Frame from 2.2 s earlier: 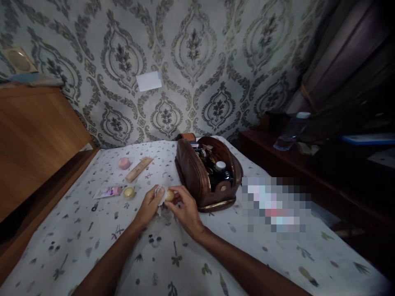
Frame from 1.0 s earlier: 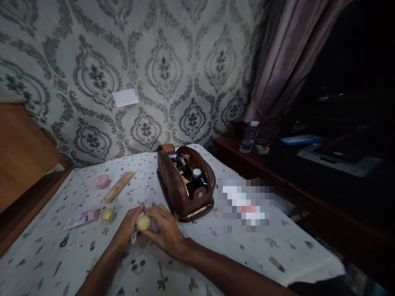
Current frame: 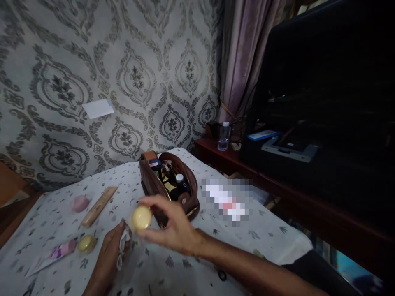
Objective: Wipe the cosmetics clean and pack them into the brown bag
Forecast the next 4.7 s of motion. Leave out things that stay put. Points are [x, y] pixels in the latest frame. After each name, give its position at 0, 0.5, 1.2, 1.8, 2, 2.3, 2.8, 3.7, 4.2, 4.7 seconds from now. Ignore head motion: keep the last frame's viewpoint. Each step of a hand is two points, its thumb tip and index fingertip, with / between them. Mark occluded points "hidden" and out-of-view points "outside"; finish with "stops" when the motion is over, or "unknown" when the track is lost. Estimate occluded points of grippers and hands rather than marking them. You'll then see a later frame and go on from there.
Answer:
small jar with gold lid: [142, 218] [171, 171] [172, 178] [173, 182] stops
round pink jar: [80, 203] [80, 203] [80, 203] [80, 203] [80, 203] [80, 203] [80, 203] [80, 203] [107, 216] [140, 231]
crumpled white wipe: [123, 244] [127, 241] [130, 241] [129, 243] [118, 241] [90, 248] [14, 268] hidden hidden [131, 229]
left hand: [126, 222]/[128, 236] [132, 220]/[133, 238] [134, 222]/[134, 241] [134, 222]/[134, 240] [123, 222]/[120, 233] unknown
right hand: [137, 236]/[138, 204] [172, 174]/[171, 170] [172, 180]/[171, 180] [168, 175]/[168, 175] [149, 256]/[156, 256] [146, 282]/[154, 275] [147, 269]/[148, 278] [134, 272]/[132, 281] [134, 275]/[130, 279] [135, 252]/[132, 219]

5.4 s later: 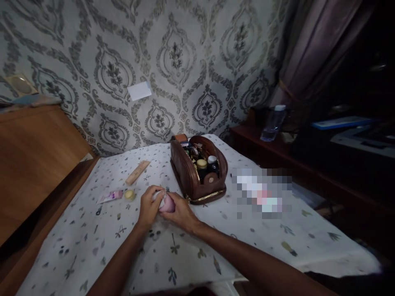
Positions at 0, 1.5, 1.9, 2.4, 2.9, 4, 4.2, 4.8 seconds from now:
round pink jar: [167, 205] [171, 202] [162, 214] [162, 202] [161, 206] [166, 195] stops
crumpled white wipe: [160, 198] [166, 208] [158, 203] [156, 209] [155, 214] [159, 212] [159, 208] [159, 191]
left hand: [164, 191]/[165, 192] [169, 201]/[170, 204] [161, 192]/[162, 200] unknown
right hand: [163, 213]/[163, 198] [167, 210]/[162, 197] [158, 230]/[158, 207] [160, 216]/[162, 190] [159, 215]/[161, 194] [165, 206]/[168, 184] [165, 205]/[168, 186] [168, 202]/[169, 186]

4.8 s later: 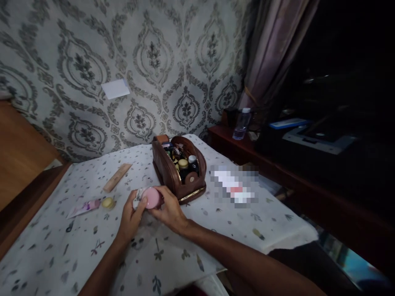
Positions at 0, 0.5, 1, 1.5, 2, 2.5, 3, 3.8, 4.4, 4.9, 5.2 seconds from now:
left hand: [145, 197]/[145, 192] [149, 203]/[147, 187] [143, 199]/[139, 203] [147, 201]/[146, 189] [144, 201]/[148, 193] [144, 200]/[144, 188] [154, 204]/[145, 191] [149, 205]/[148, 187] [150, 203]/[146, 187] [146, 201]/[152, 192] [153, 210]/[151, 190]
right hand: [149, 207]/[150, 189] [150, 206]/[149, 189] [147, 207]/[149, 186] [146, 210]/[146, 187] [147, 205]/[147, 192] [151, 196]/[151, 191] [151, 197]/[145, 191] [155, 190]/[148, 196] [151, 195]/[147, 191] [153, 192]/[143, 202] [153, 191]/[144, 200]

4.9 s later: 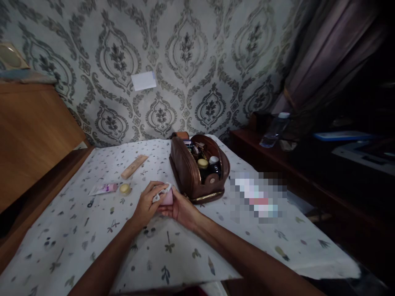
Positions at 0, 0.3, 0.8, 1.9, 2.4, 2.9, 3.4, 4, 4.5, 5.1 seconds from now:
crumpled white wipe: [160, 193] [162, 190] [158, 192] [157, 191] [155, 193] [156, 189] [152, 192] [154, 191] [157, 192] [153, 193]
left hand: [164, 194]/[170, 186] [169, 203]/[169, 184] [169, 199]/[168, 184] [167, 198]/[167, 182] [159, 192]/[165, 183] [165, 197]/[163, 180] [160, 190]/[163, 182] [166, 199]/[164, 182] [164, 195]/[168, 184] [160, 192]/[163, 190]
right hand: [170, 186]/[159, 194] [171, 185]/[161, 192] [169, 187]/[166, 187] [169, 187]/[166, 187] [165, 192]/[163, 192] [167, 188]/[162, 195] [165, 191]/[163, 191] [167, 187]/[161, 196] [166, 188]/[163, 194] [172, 185]/[164, 189]

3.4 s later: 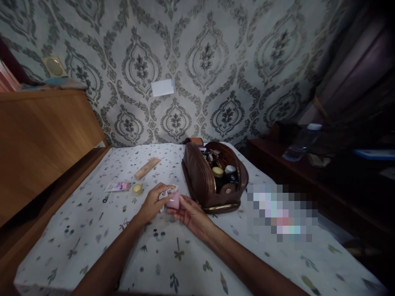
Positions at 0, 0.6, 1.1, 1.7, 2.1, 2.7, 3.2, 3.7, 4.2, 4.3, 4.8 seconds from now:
round pink jar: [173, 201] [176, 198] [177, 203] [182, 198] [180, 198] [174, 207] [237, 153] [223, 149] [216, 155] [215, 156] [214, 159]
crumpled white wipe: [165, 196] [167, 195] [170, 196] [166, 197] [165, 194] [162, 196] [171, 205] [172, 205] [174, 209] stops
left hand: [172, 194]/[176, 187] [178, 204]/[177, 186] [176, 200]/[180, 190] [173, 196]/[176, 195] [171, 193]/[170, 196] [170, 193]/[166, 192] [175, 197]/[170, 195] stops
right hand: [178, 196]/[176, 196] [179, 192]/[173, 201] [179, 193]/[175, 199] [185, 190]/[176, 194] [185, 191]/[176, 194] [177, 217]/[172, 196] [237, 164]/[239, 148] [220, 154]/[220, 144] unknown

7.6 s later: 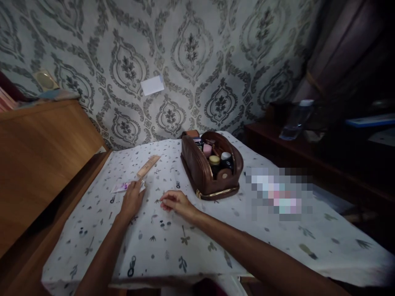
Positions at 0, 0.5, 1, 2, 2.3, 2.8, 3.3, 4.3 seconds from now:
small jar with gold lid: [155, 187] [168, 186] [170, 191] [169, 188] [172, 186] [172, 188] [167, 194] [168, 192]
crumpled white wipe: [141, 186] [161, 185] [162, 191] [160, 190] [160, 192] [162, 195] [157, 191] [158, 201]
left hand: [144, 189]/[144, 181] [166, 185]/[168, 182] [166, 191]/[169, 181] [166, 190]/[167, 189] [164, 191]/[168, 189] [161, 197]/[169, 189] [160, 190]/[166, 187] [163, 188]/[164, 199]
right hand: [160, 202]/[161, 202] [172, 188]/[169, 186] [169, 191]/[167, 189] [172, 186]/[172, 187] [174, 185]/[175, 186] [168, 192]/[173, 187] [165, 200]/[168, 190] [167, 198]/[167, 189]

